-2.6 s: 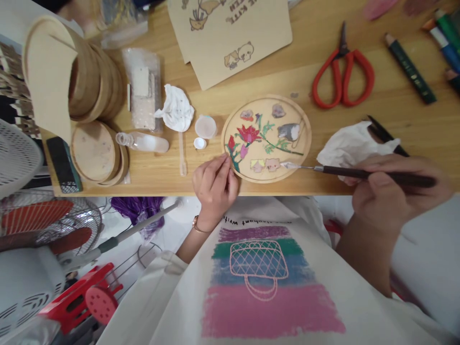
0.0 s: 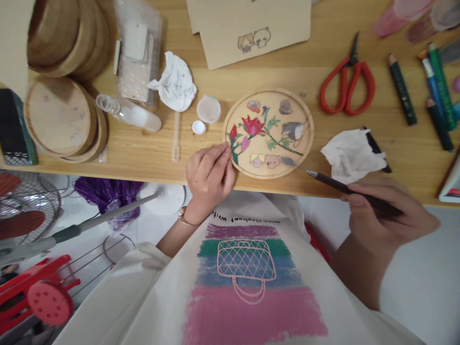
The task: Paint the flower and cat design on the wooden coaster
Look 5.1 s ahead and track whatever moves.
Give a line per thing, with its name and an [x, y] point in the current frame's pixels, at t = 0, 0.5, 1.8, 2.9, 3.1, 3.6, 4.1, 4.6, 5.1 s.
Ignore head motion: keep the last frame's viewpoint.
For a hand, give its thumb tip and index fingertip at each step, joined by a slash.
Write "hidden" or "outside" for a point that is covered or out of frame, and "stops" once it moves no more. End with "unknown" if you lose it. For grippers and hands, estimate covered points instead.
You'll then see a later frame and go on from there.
palette knife with dark wooden handle: [344, 189] [346, 188] [353, 183] [404, 200] [441, 212] [363, 200] [351, 178] [369, 191] [373, 185]
right hand: [341, 192]/[356, 182] [343, 191]/[356, 182] [367, 187]/[371, 180] [400, 199]/[410, 195] [444, 212]/[450, 205] [353, 195]/[369, 194] [326, 170]/[341, 163] [336, 180]/[351, 172] [345, 177]/[357, 168]

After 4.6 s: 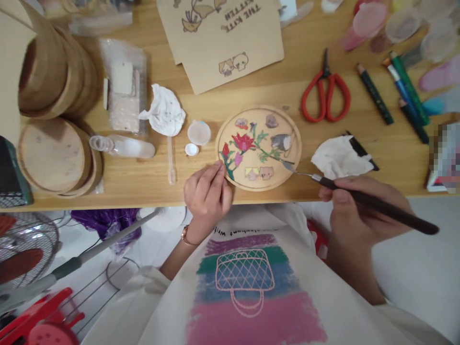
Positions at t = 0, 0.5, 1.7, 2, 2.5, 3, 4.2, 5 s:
palette knife with dark wooden handle: [359, 197] [363, 190] [347, 177] [346, 176] [341, 176] [344, 176] [364, 187] [367, 210]
right hand: [329, 187]/[340, 181] [336, 184]/[346, 176] [328, 173]/[333, 164] [327, 174]/[334, 162] [324, 175]/[330, 165] [326, 176]/[331, 165] [344, 181]/[353, 172] [344, 203]/[361, 192]

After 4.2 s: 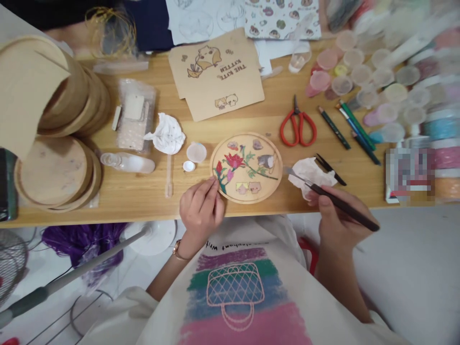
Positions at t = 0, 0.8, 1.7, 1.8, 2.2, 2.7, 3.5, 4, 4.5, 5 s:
palette knife with dark wooden handle: [331, 198] [337, 218] [303, 205] [309, 205] [304, 206] [302, 205] [301, 203] [302, 206] stops
right hand: [317, 194]/[322, 186] [320, 213]/[329, 202] [276, 199]/[284, 190] [280, 198]/[289, 192] [280, 198]/[284, 195] [277, 197]/[282, 192] [274, 197]/[281, 192] [275, 199]/[279, 195] stops

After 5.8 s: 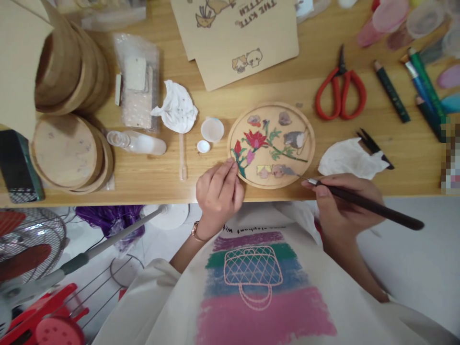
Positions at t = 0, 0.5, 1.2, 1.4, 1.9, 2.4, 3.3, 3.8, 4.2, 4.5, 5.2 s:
palette knife with dark wooden handle: [351, 196] [354, 197] [353, 197] [357, 199] [357, 199] [357, 199] [356, 198] [358, 199] [360, 199] [373, 195] [366, 170]
left hand: [234, 180]/[243, 165] [234, 179]/[242, 164] [234, 180]/[243, 164] [234, 180]/[243, 164] [234, 179]/[243, 166] [234, 179]/[243, 165] [234, 180]/[243, 165] [233, 180]/[242, 165] [234, 179]/[242, 164] [233, 180]/[243, 164] [245, 177]/[237, 160]
right hand: [311, 187]/[321, 182] [314, 187]/[325, 181] [313, 188]/[324, 182] [315, 189]/[326, 184] [314, 187]/[324, 182] [315, 187]/[324, 184] [314, 188]/[323, 182] [314, 188]/[324, 183] [317, 188]/[326, 184] [325, 185]/[336, 179] [319, 164]/[322, 160]

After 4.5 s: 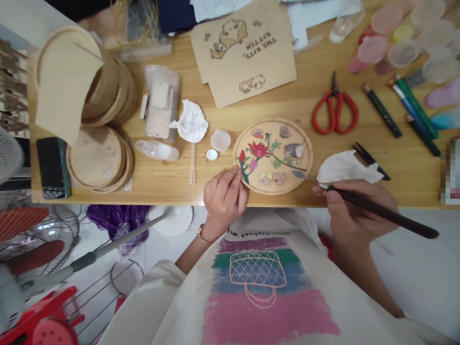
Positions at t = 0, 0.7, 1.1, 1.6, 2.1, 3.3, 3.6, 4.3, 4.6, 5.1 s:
palette knife with dark wooden handle: [364, 202] [354, 178] [334, 172] [313, 171] [310, 171] [312, 170] [313, 169] [315, 169] [315, 168] [319, 167]
left hand: [238, 185]/[247, 171] [248, 183]/[241, 167] [254, 184]/[240, 162] [250, 185]/[240, 162] stops
right hand: [322, 192]/[331, 187] [314, 173]/[316, 168] [298, 171]/[304, 161] [284, 173]/[285, 168] [283, 173]/[282, 168] [284, 172]/[283, 166] [285, 171]/[285, 164] stops

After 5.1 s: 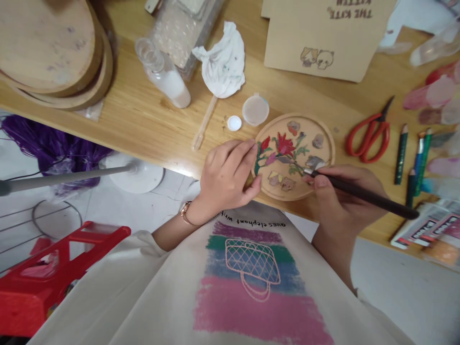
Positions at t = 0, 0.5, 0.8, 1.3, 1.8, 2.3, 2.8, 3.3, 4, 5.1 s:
palette knife with dark wooden handle: [352, 189] [349, 188] [353, 188] [350, 187] [350, 188] [349, 190] [350, 189] [346, 190] [335, 179] [331, 178]
right hand: [310, 176]/[317, 170] [310, 176]/[317, 171] [313, 177]/[319, 172] [311, 178]/[319, 172] [311, 179]/[319, 171] [309, 180]/[318, 174] [311, 180]/[318, 173] [308, 181]/[315, 176] [298, 171]/[305, 164] [295, 170]/[302, 162]

